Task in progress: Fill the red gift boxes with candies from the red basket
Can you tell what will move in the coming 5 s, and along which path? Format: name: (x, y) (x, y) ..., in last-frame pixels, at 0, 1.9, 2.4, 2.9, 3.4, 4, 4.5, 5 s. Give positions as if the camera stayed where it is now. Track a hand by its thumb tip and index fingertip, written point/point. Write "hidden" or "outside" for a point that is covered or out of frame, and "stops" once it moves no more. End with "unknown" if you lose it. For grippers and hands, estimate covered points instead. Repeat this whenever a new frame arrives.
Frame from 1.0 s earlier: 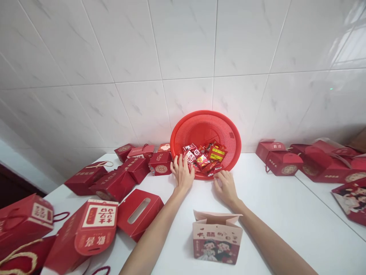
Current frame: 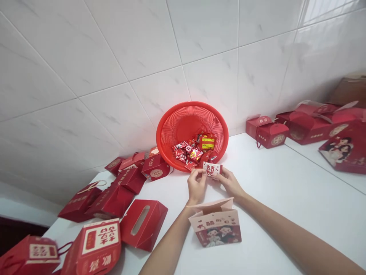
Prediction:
white and red candy packet: (212, 170) (209, 176) (209, 175) (209, 177) (209, 175) (209, 174) (208, 177) (209, 179)
bunch of red wrapped candies: hidden hidden hidden hidden hidden hidden (181, 154) (191, 157)
right hand: (213, 175)/(209, 169) (209, 177)/(206, 177) (209, 177)/(207, 178) (209, 177)/(207, 177) (208, 178)/(208, 176) (212, 177)/(208, 173) (208, 177)/(207, 177) (215, 170)/(214, 168)

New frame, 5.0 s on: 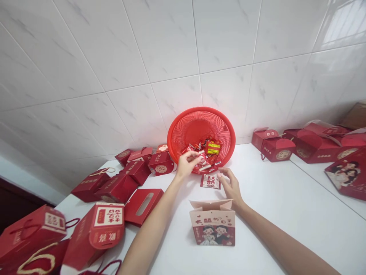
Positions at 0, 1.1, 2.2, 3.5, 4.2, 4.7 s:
bunch of red wrapped candies: (196, 158) (215, 176) stops
left hand: (201, 158)/(199, 156) (197, 162)/(195, 156) (196, 164)/(194, 158) (198, 158)/(195, 156) (190, 152)/(195, 152) (203, 156)/(205, 157)

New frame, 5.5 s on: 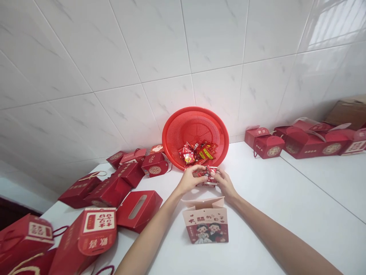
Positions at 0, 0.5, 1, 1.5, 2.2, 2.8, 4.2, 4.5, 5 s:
left hand: (210, 179)/(206, 170) (205, 165)/(206, 164) (213, 153)/(216, 155) (207, 152)/(208, 153) (206, 170)/(209, 172) (203, 172)/(204, 158) (200, 164)/(205, 160) (202, 155)/(203, 144) (182, 145)/(183, 138)
right hand: (211, 172)/(208, 169) (210, 173)/(209, 169) (210, 173)/(209, 169) (210, 172)/(209, 170) (206, 178)/(207, 174) (205, 180)/(206, 175) (206, 179)/(208, 174) (206, 178)/(209, 173) (206, 181)/(209, 176)

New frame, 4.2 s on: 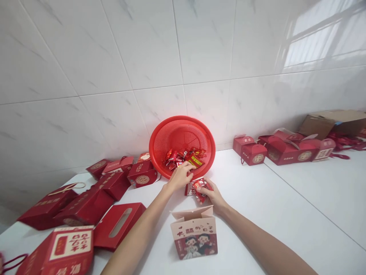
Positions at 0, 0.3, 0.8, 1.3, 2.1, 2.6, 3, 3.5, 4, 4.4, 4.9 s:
gift bag with cartoon wedding couple: (194, 235) (194, 235) (194, 235) (194, 235) (194, 235) (194, 235) (194, 235) (194, 235) (196, 232) (202, 226) (202, 224)
bunch of red wrapped candies: (200, 189) (201, 188) (200, 191) (199, 191) (201, 191) (201, 190) (200, 188) (214, 171) (217, 186) (214, 190) (205, 187)
left hand: (190, 173)/(195, 168) (192, 163)/(193, 152) (172, 153)/(173, 146) (189, 169)/(189, 166) (190, 174)/(193, 164) (190, 170)/(193, 165) (187, 176)/(188, 168) (177, 169)/(176, 164) (187, 216)/(195, 212) (196, 229)/(197, 198) (198, 233)/(199, 196)
right hand: (195, 188)/(198, 183) (196, 188)/(198, 182) (195, 190)/(199, 185) (195, 190)/(200, 186) (195, 190)/(200, 185) (196, 189)/(199, 184) (196, 189)/(197, 181) (210, 168)/(210, 165) (208, 196)/(209, 181) (205, 202)/(205, 191) (197, 196)/(201, 193)

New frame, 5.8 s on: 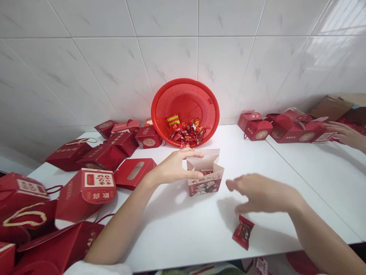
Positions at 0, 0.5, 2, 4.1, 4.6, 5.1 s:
gift bag with cartoon wedding couple: (205, 176) (210, 178) (201, 168) hidden hidden hidden
dark red wrapped candy: (244, 231) (239, 207) hidden hidden hidden hidden
left hand: (205, 177)/(205, 157) (207, 193)/(215, 169) (194, 155)/(198, 156) (202, 173)/(207, 173) (201, 172)/(208, 173) (153, 140)/(155, 134)
right hand: (238, 208)/(234, 197) (242, 207)/(237, 206) (211, 159)/(204, 159) unknown

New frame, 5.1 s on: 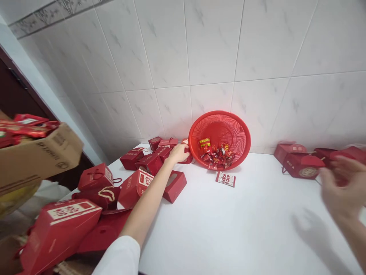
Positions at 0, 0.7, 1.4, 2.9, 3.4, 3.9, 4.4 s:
white and red candy packet: (225, 179) (225, 179) (225, 179) (225, 179) (225, 179) (225, 179) (238, 189)
red plastic basket: (220, 141) (220, 141) (220, 154) (222, 156) stops
small red gift box with gold emblem: (184, 154) (183, 161) (203, 188) (231, 213) (220, 218) (221, 220) (220, 209)
left hand: (188, 156)/(190, 151) (185, 168)/(182, 156) (197, 190)/(201, 170) (235, 199)/(236, 193) unknown

